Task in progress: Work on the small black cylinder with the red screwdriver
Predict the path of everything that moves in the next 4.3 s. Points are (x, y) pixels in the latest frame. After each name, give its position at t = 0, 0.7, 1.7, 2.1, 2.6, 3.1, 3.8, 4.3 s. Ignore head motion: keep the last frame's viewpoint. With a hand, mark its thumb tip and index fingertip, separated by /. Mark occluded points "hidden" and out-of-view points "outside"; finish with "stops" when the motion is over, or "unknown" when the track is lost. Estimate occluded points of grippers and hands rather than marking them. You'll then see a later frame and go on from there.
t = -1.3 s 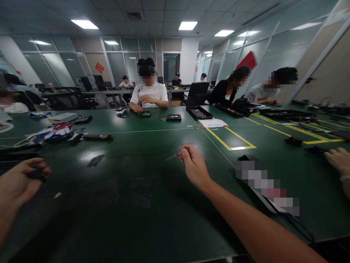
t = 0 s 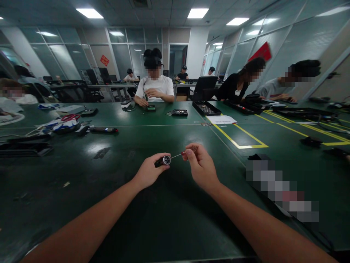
right hand: (187, 150)/(184, 149) (189, 151)/(182, 151) (186, 153)/(181, 154) (191, 146)/(187, 148) (194, 145)/(190, 148) (192, 148)/(188, 149) (188, 152)/(182, 149) (187, 151)/(184, 150)

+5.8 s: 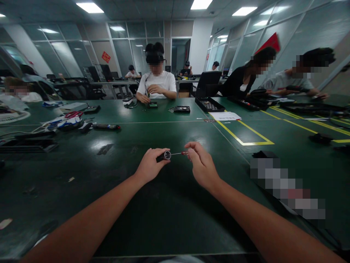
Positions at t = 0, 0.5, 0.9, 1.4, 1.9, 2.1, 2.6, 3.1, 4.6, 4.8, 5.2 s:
right hand: (190, 148)/(183, 149) (186, 149)/(184, 151) (195, 139)/(191, 148) (191, 141)/(187, 146) (189, 149)/(184, 147) (189, 148)/(182, 150) (188, 147)/(183, 150) (188, 149)/(183, 151) (190, 144)/(186, 149) (190, 144)/(187, 150) (193, 143)/(189, 149)

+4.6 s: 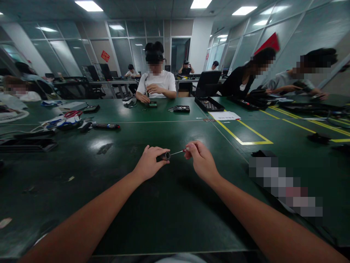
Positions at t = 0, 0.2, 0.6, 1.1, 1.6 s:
small black cylinder: (164, 156) (164, 156) (163, 155) (152, 143) (156, 155)
red screwdriver: (184, 150) (185, 151) (186, 151) (189, 145) (188, 146)
left hand: (167, 161)/(170, 151) (167, 161)/(170, 151) (167, 160)/(169, 150) (156, 143)/(156, 137) (163, 159)/(163, 156)
right hand: (189, 143)/(186, 148) (190, 143)/(186, 149) (193, 143)/(189, 149) (195, 140)/(193, 142) (193, 141)/(190, 144)

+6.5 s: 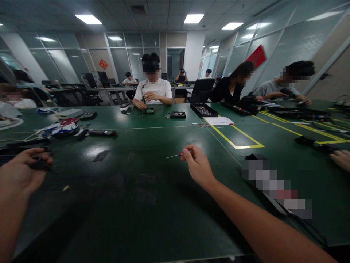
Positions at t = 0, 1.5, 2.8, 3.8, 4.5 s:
small black cylinder: (39, 164) (158, 164) (156, 162) (159, 164) (161, 164)
red screwdriver: (180, 154) (177, 158) (173, 163) (175, 158) (180, 156)
left hand: (42, 158)/(44, 153) (162, 169)/(165, 158) (160, 166)/(163, 156) (162, 169)/(166, 158) (163, 169)/(167, 157)
right hand: (184, 150)/(182, 153) (180, 156)/(177, 155) (176, 161)/(174, 158) (179, 156)/(177, 154) (186, 148)/(184, 152)

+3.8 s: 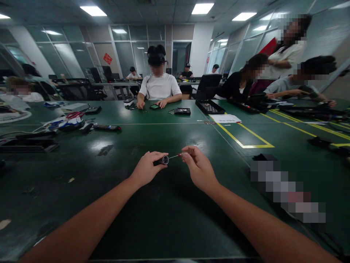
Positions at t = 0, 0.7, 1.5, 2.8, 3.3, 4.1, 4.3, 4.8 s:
red screwdriver: (180, 155) (185, 153) (181, 155) (181, 157) (188, 155) (184, 154) (184, 154) (183, 157)
right hand: (184, 153)/(182, 151) (191, 145)/(189, 149) (189, 152)/(183, 151) (186, 153)/(183, 150) (193, 144)/(190, 152) (190, 149)/(186, 151) (190, 149)/(186, 151) (189, 151)/(182, 150)

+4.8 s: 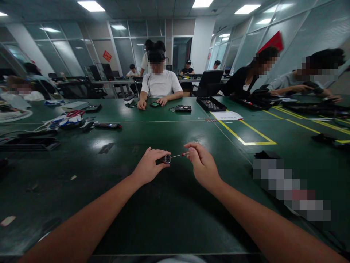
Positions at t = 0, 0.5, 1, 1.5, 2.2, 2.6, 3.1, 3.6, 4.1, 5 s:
right hand: (190, 148)/(183, 148) (187, 151)/(184, 146) (184, 151)/(183, 150) (194, 141)/(191, 146) (192, 145)/(188, 148) (191, 145)/(186, 150) (190, 147)/(184, 149) (189, 147)/(182, 149) (187, 148)/(182, 148) (194, 142)/(190, 146)

